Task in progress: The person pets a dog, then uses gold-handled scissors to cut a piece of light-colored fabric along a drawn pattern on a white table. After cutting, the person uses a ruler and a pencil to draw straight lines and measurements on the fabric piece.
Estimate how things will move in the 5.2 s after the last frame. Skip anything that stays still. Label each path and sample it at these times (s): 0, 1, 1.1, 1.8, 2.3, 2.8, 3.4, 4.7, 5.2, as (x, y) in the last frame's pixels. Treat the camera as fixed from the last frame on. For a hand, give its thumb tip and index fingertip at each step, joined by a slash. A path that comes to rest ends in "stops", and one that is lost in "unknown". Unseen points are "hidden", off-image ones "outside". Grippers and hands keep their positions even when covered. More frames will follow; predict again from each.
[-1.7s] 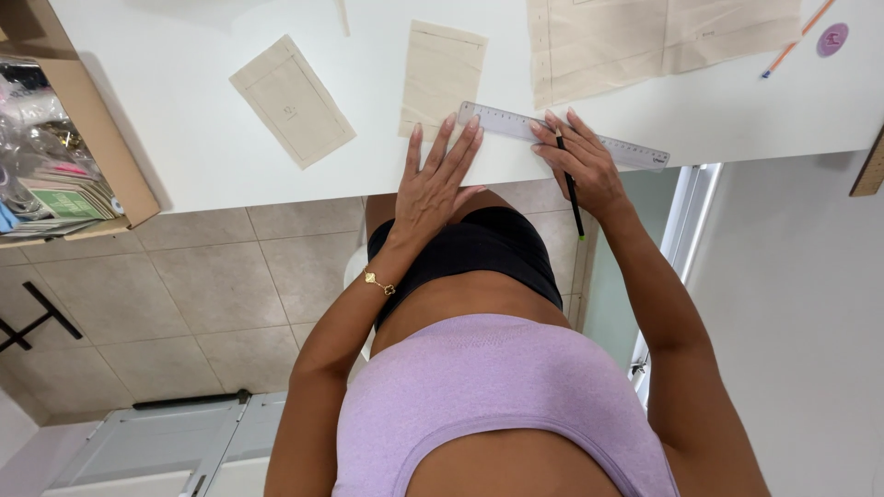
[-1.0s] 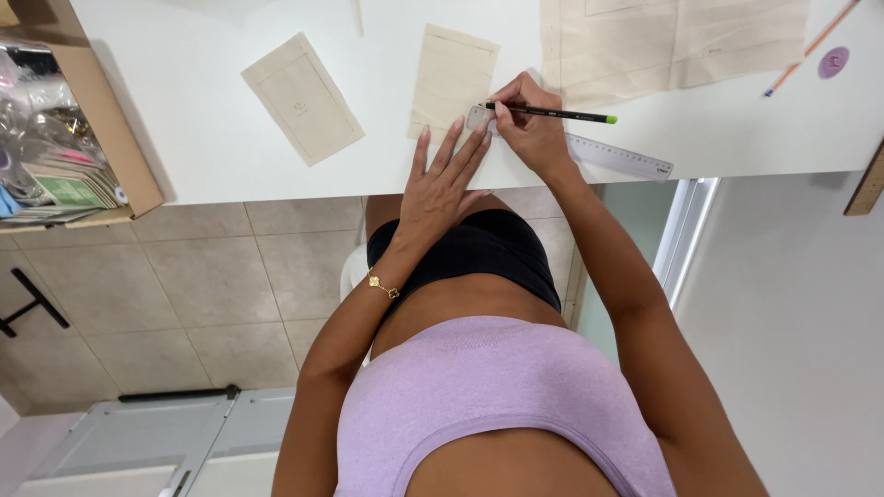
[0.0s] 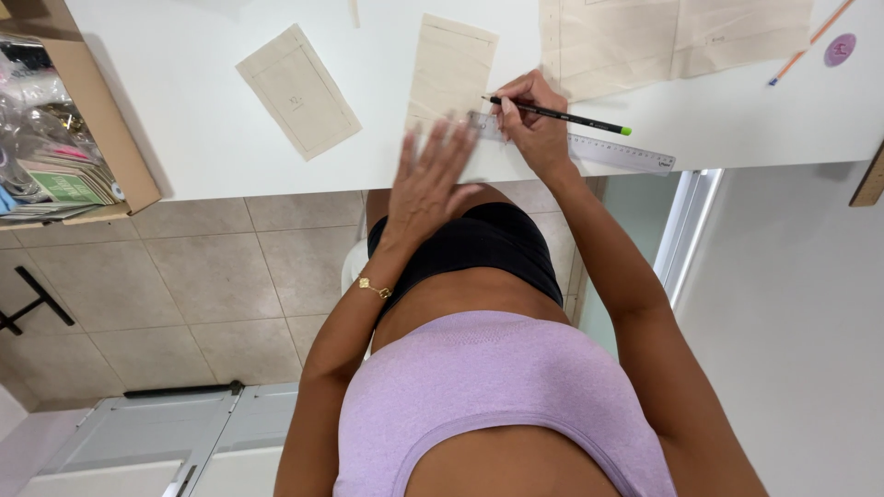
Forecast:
clear plastic ruler: (572, 145) (564, 162) (566, 161) (560, 164) (562, 163) (563, 161) (571, 168) (510, 121) (513, 118)
black pencil with green end: (558, 115) (550, 208) (551, 206) (576, 203) (540, 129) (538, 130) (594, 211) (539, 166) (600, 144)
small beige fabric rectangle: (450, 75) (450, 75) (450, 75) (450, 75) (450, 75) (450, 75) (451, 75) (465, 127) (465, 124)
left hand: (484, 181)/(477, 133) (470, 186)/(474, 150) (469, 186)/(473, 150) (464, 183)/(469, 148) (427, 177)/(465, 146) (441, 174)/(470, 146) (450, 155)/(488, 120) (493, 164)/(504, 123) (488, 166)/(503, 126)
right hand: (504, 96)/(502, 98) (535, 173)/(538, 160) (535, 173)/(538, 159) (555, 163)/(553, 128) (491, 114)/(487, 123) (492, 113)/(486, 122) (583, 181)/(576, 166) (533, 141)/(535, 132) (578, 118)/(551, 95)

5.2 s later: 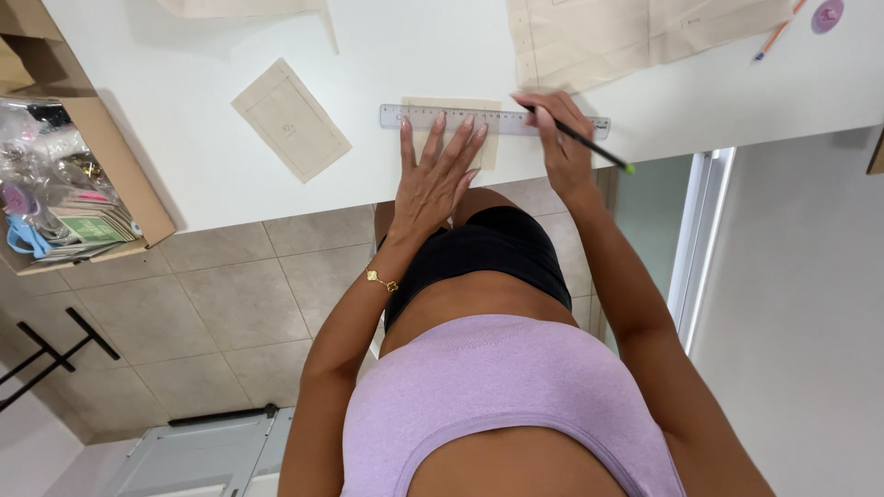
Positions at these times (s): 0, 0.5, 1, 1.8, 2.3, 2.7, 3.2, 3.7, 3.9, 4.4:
black pencil with green end: (577, 137) (547, 105) (554, 95) (546, 110) (548, 106) (544, 120) (515, 117) (479, 104) (469, 102) (480, 99)
right hand: (551, 114)/(524, 95) (508, 95)/(515, 109) (512, 88)/(519, 104) (508, 97)/(515, 111) (509, 96)/(514, 110) (499, 106)/(504, 110) (468, 109)/(476, 109) (439, 107)/(443, 108) (429, 107)/(437, 109) (440, 106)/(449, 108)

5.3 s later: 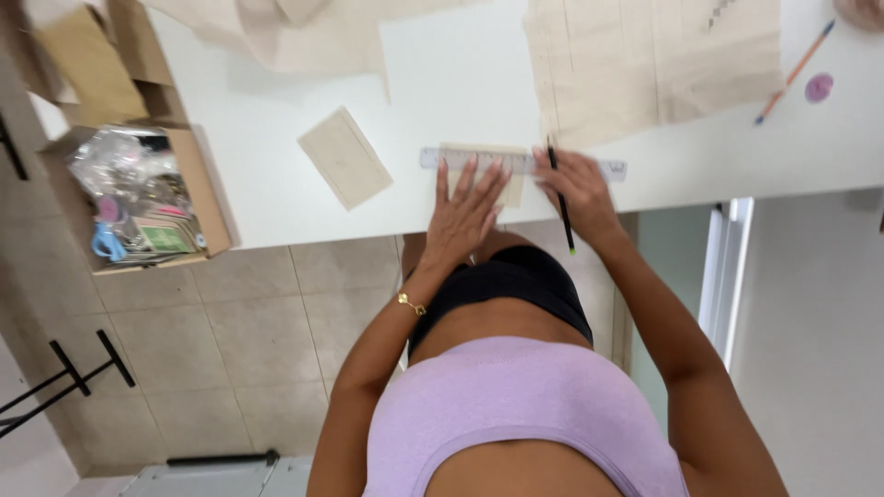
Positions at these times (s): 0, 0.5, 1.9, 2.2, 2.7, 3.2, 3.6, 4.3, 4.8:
clear plastic ruler: (522, 164) (519, 158) (597, 177) (588, 167) (581, 163) (584, 161) (581, 162) (582, 160) (579, 176)
black pencil with green end: (561, 197) (553, 193) (615, 194) (607, 184) (613, 181) (568, 117) (542, 140) (572, 143) (549, 228)
small beige fabric rectangle: (481, 174) (481, 179) (461, 176) stops
left hand: (501, 205)/(511, 171) (495, 224)/(517, 206) (476, 188)/(478, 152) (484, 198)/(492, 167) unknown
right hand: (541, 175)/(537, 170) (539, 170)/(533, 165) (596, 185)/(594, 171) (588, 175)/(585, 162) (589, 170)/(588, 153) (518, 116)/(518, 115) (500, 141)/(497, 145) (523, 121)/(514, 119) (529, 209)/(519, 192)

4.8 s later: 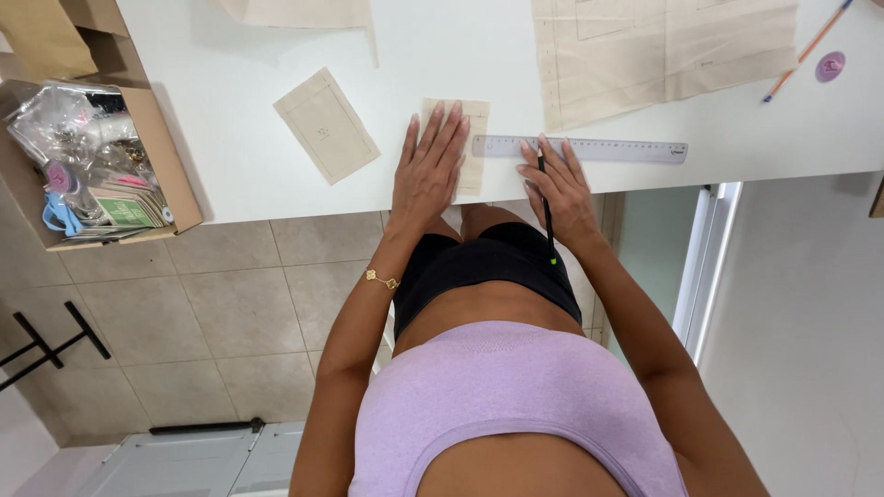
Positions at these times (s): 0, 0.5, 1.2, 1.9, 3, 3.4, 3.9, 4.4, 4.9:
clear plastic ruler: (580, 149) (578, 160) (575, 162) (576, 161) (574, 173) (571, 181) (572, 170) stops
black pencil with green end: (546, 204) (543, 216) (541, 216) (540, 140) (555, 142) (552, 157) (551, 147) (559, 136) (550, 137)
left hand: (462, 153)/(472, 118) (465, 184)/(474, 151) (481, 204)/(481, 166) (479, 200)/(482, 164) (469, 194)/(466, 155) (464, 175)/(471, 138) (476, 211)/(480, 175) (476, 211)/(480, 177) unknown
right hand: (525, 183)/(515, 165) (521, 196)/(511, 178) (522, 193)/(509, 174) (491, 132)/(485, 138) (509, 128)/(498, 136) (504, 147)/(494, 154) (501, 143)/(494, 150) (506, 135)/(497, 143) (501, 135)/(495, 143)

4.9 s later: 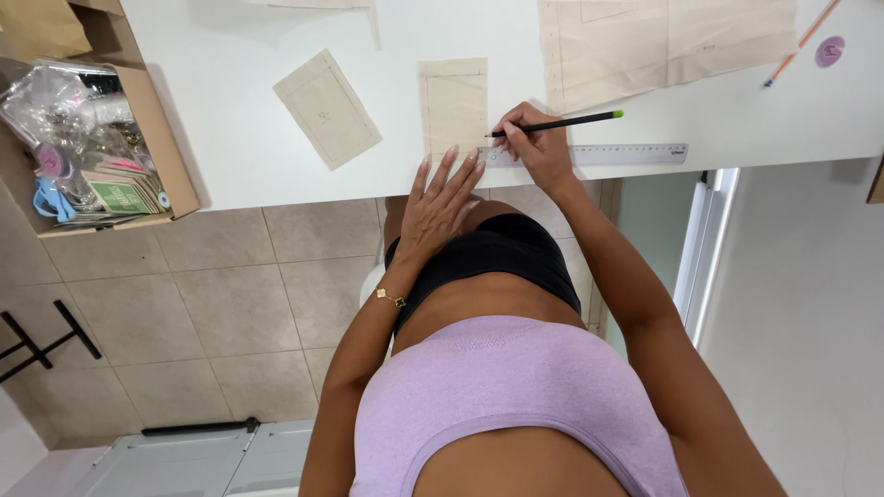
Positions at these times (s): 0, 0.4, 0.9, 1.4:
black pencil with green end: (555, 124) (542, 131) (537, 131) (610, 187)
right hand: (506, 122)/(500, 130) (496, 132)/(491, 139) (495, 131)/(491, 136) (594, 159)/(595, 129)

